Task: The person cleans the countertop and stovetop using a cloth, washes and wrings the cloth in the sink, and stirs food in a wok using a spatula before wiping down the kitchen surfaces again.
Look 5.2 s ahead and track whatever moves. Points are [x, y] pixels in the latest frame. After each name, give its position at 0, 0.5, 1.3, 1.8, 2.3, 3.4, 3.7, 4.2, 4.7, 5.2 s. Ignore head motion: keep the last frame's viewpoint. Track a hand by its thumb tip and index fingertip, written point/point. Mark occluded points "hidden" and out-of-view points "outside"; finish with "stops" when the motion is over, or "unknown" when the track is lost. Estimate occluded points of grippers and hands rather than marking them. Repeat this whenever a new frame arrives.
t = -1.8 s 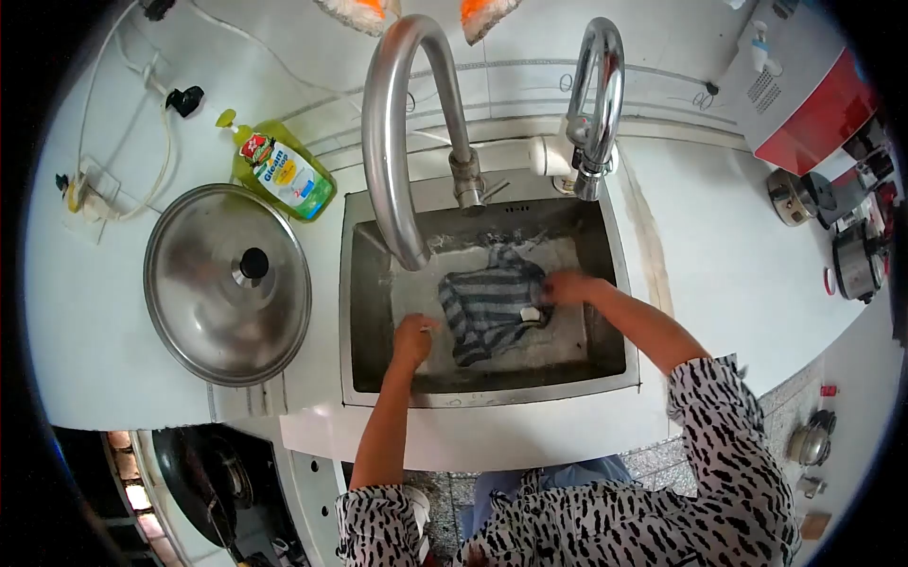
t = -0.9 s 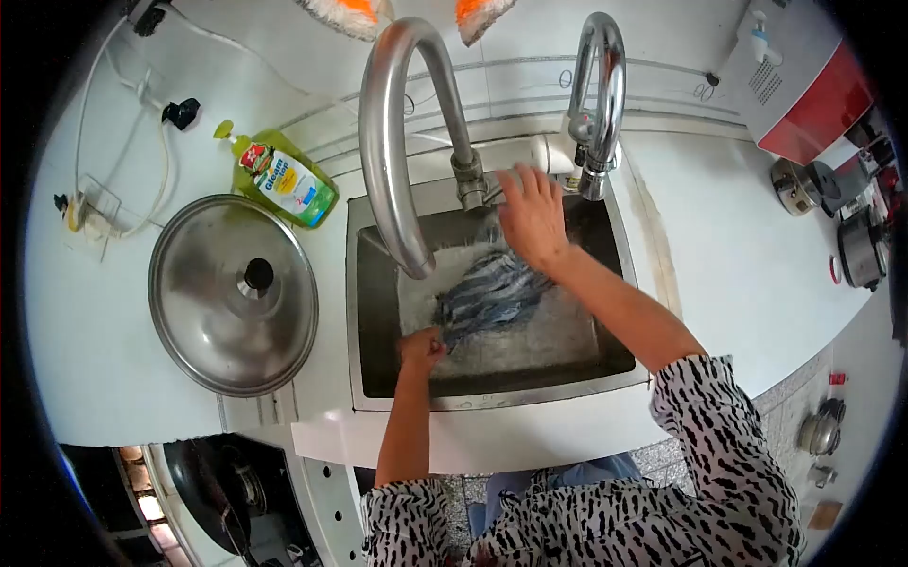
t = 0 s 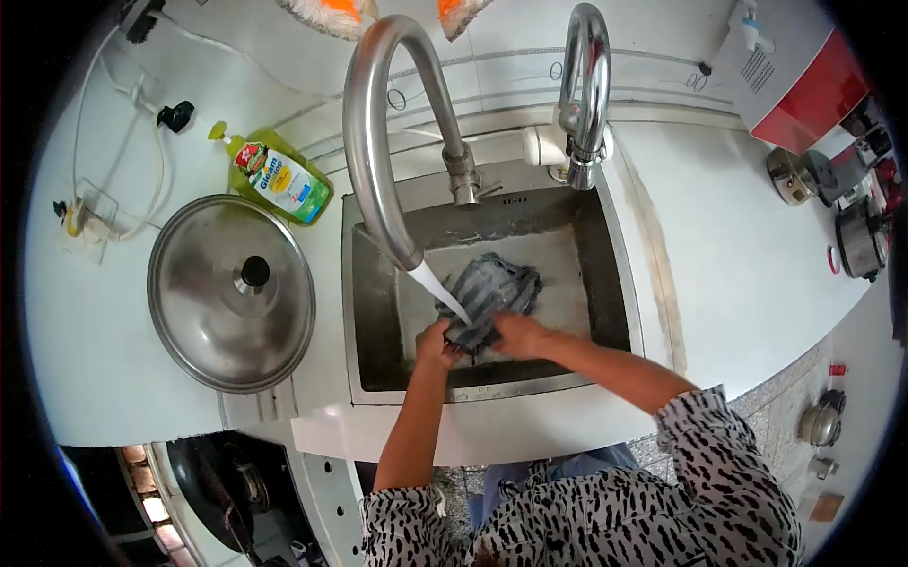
blue-gray striped cloth: [491, 298] [482, 312] [494, 326] [474, 333] [449, 348] [473, 322] [488, 322] [535, 302] [441, 484] outside
left hand: [447, 317]/[452, 319] [427, 287]/[417, 277] [472, 356]/[469, 339] [451, 304]/[457, 305] [476, 321]/[468, 310] [463, 291]/[459, 251] [525, 293]/[542, 259] [562, 282]/[557, 282] [533, 302]/[521, 302] outside
right hand: [496, 346]/[490, 316] [515, 283]/[507, 264] [474, 297]/[469, 310] [466, 313]/[464, 317] [489, 207]/[492, 205] [447, 336]/[431, 338] [480, 368]/[470, 369] [499, 389]/[507, 365] [508, 419]/[482, 411] outside/[374, 566]

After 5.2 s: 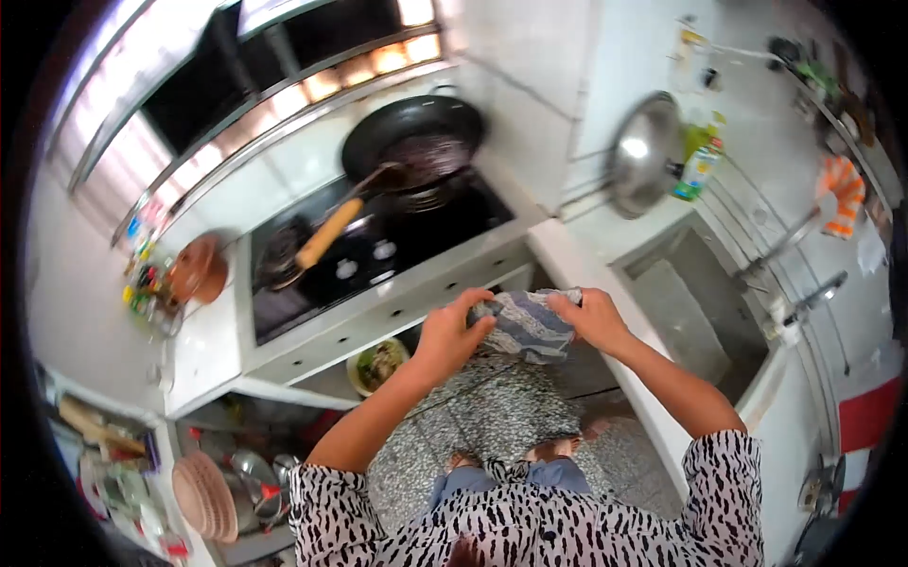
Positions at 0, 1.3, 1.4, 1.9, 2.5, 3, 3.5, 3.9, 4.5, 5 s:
blue-gray striped cloth: [526, 323] [187, 346] [191, 342] [196, 337] [188, 357] [188, 370] [221, 337] [255, 262] [277, 309] [334, 226]
left hand: [492, 319]/[489, 297] [162, 349]/[156, 339] [167, 348]/[158, 341] [155, 369]/[138, 356] [141, 384]/[134, 373] [148, 374]/[140, 363] [159, 370]/[148, 357] [148, 370]/[136, 358] [176, 326]/[168, 313] [201, 352]/[193, 340]
right hand: [550, 306]/[562, 319] [192, 310]/[194, 297] [193, 316]/[189, 297] [186, 339]/[182, 321] [184, 373]/[179, 358] [191, 374]/[186, 366] [229, 324]/[229, 305] [249, 243]/[254, 227] [301, 303]/[296, 289] [329, 207]/[336, 191]

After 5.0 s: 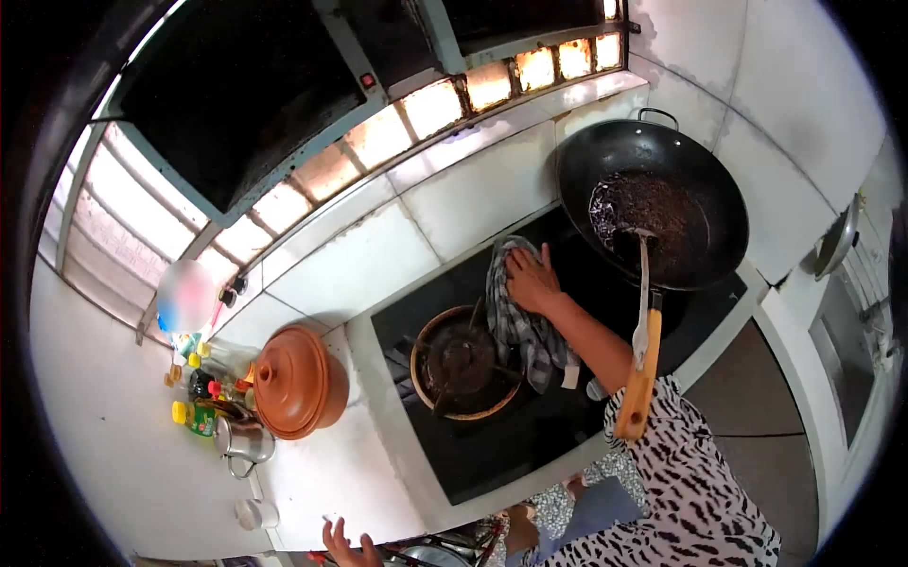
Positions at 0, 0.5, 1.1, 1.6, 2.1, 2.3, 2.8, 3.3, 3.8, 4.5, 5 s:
blue-gray striped cloth: [526, 312] [553, 298] [645, 410] [723, 345] [696, 340] [731, 285] [704, 207] [726, 249] [746, 296] [619, 404] [610, 449]
left hand: [363, 534]/[341, 521] [428, 555]/[410, 539] outside outside [624, 494]/[616, 482] [623, 489]/[612, 480] [617, 497]/[603, 492] [607, 491]/[600, 485] [591, 515]/[582, 505] [528, 566]/[521, 560] outside/[513, 561]
right hand: [515, 283]/[518, 256] [577, 313]/[577, 292] [691, 420]/[686, 416] [693, 341]/[682, 325] [690, 321]/[686, 318] [723, 259]/[723, 255] [669, 204]/[662, 190] [658, 194]/[652, 180] [742, 298]/[748, 292] [605, 356]/[610, 342] [637, 439]/[633, 426]

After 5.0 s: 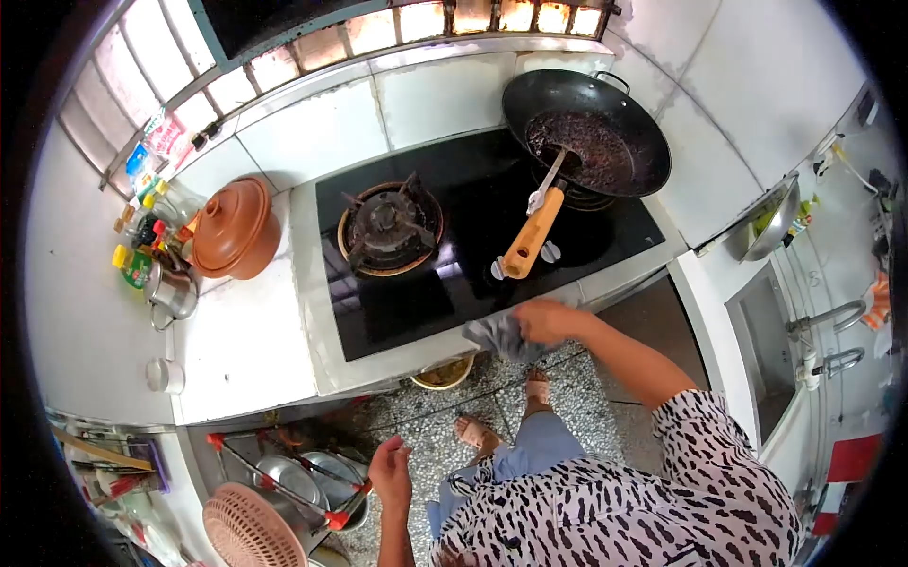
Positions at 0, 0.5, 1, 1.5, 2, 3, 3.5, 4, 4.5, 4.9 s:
blue-gray striped cloth: [508, 335] [458, 297] [532, 266] [539, 283] [588, 353] [423, 354] [465, 271] [556, 286] [530, 228] [529, 249]
left hand: [401, 451]/[398, 441] [403, 452]/[401, 443] [415, 434]/[414, 424] [421, 440]/[420, 428] [440, 426]/[439, 416] [396, 463]/[392, 451] [387, 475]/[385, 464] [390, 459]/[389, 451] [397, 454]/[395, 445] [403, 463]/[401, 454]
right hand: [535, 329]/[533, 317] [447, 267]/[449, 250] [520, 231]/[523, 222] [509, 238]/[512, 227] [585, 329]/[586, 323] [400, 367]/[406, 363] [434, 292]/[438, 263] [557, 294]/[547, 280] [499, 229]/[503, 211] [497, 244]/[505, 224]

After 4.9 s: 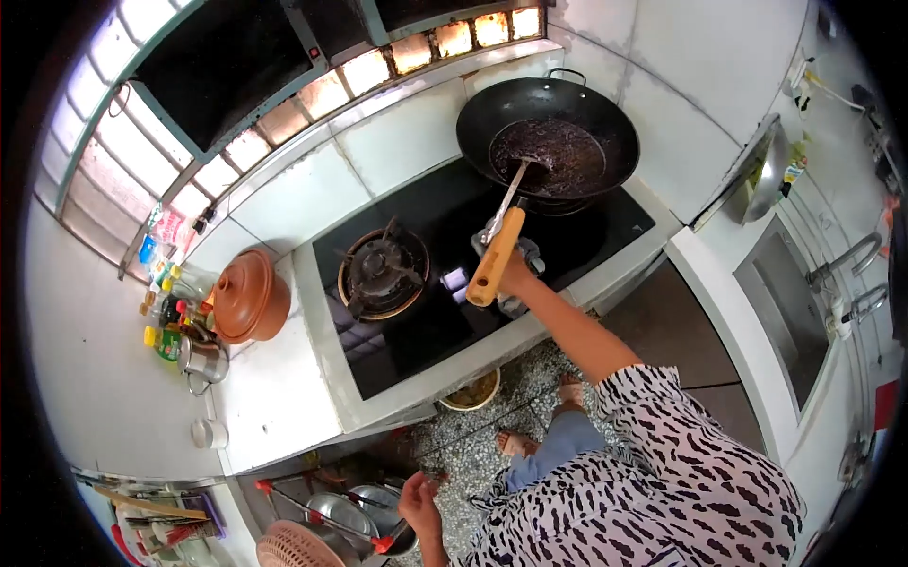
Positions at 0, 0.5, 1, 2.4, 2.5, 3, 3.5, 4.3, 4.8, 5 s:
blue-gray striped cloth: [511, 266] [541, 331] [588, 252] [434, 346] [403, 396] [410, 184] [349, 232] [414, 383] [370, 365] [380, 366]
left hand: [422, 483]/[421, 476] [436, 451]/[436, 441] [455, 433]/[454, 425] [393, 431]/[403, 418] [380, 410]/[395, 391] [414, 191]/[405, 172] [344, 227]/[348, 218] [418, 403]/[407, 387] [403, 351]/[385, 321] [474, 254]/[458, 236]
right hand: [479, 269]/[482, 248] [563, 317]/[551, 307] [592, 274]/[576, 253] [408, 376]/[403, 360] [400, 415]/[388, 397] [565, 366]/[556, 353] [573, 320]/[561, 315] [434, 417]/[430, 410] [557, 424]/[541, 404] [583, 385]/[573, 355]

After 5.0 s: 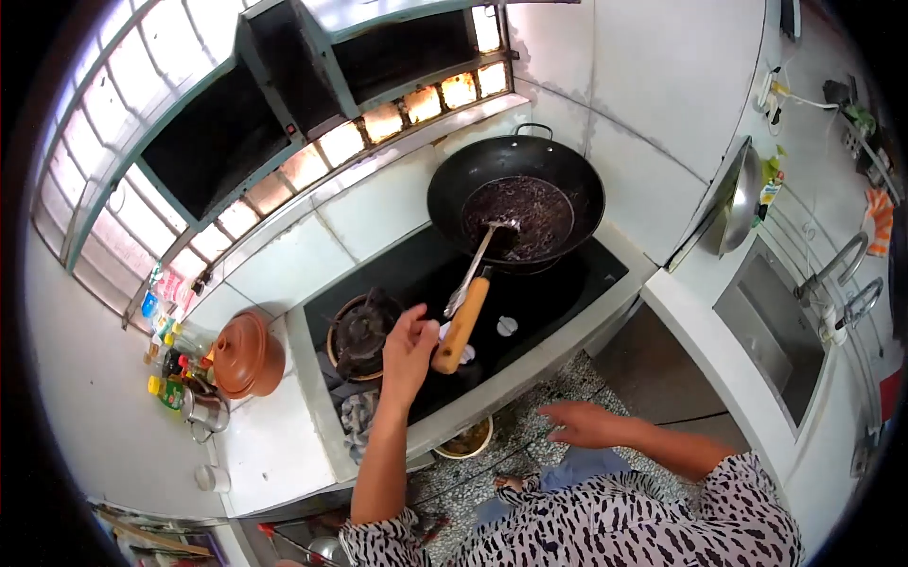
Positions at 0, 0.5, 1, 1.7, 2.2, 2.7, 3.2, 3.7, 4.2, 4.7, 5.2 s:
metal spatula: [475, 261] [527, 248] [572, 185] [543, 188] [571, 165] [527, 196] [565, 169] [494, 221] [541, 175] [580, 214] [548, 216]
left hand: [435, 329]/[423, 311] [576, 276]/[566, 265] [469, 346]/[436, 332] [462, 338]/[446, 334] [463, 338]/[446, 331] [465, 340]/[450, 333] [462, 334]/[447, 329] [468, 341]/[453, 336] [473, 340]/[456, 335] [460, 336]/[448, 334] [464, 340]/[449, 334]
right hand: [552, 438]/[542, 410] [550, 255]/[536, 271] [625, 168]/[625, 175] [570, 181]/[567, 177] [587, 132]/[584, 131] [556, 175]/[557, 178] [594, 129]/[590, 134] [526, 208]/[526, 205] [565, 180]/[561, 183] [628, 226]/[618, 238] [584, 225]/[576, 231]

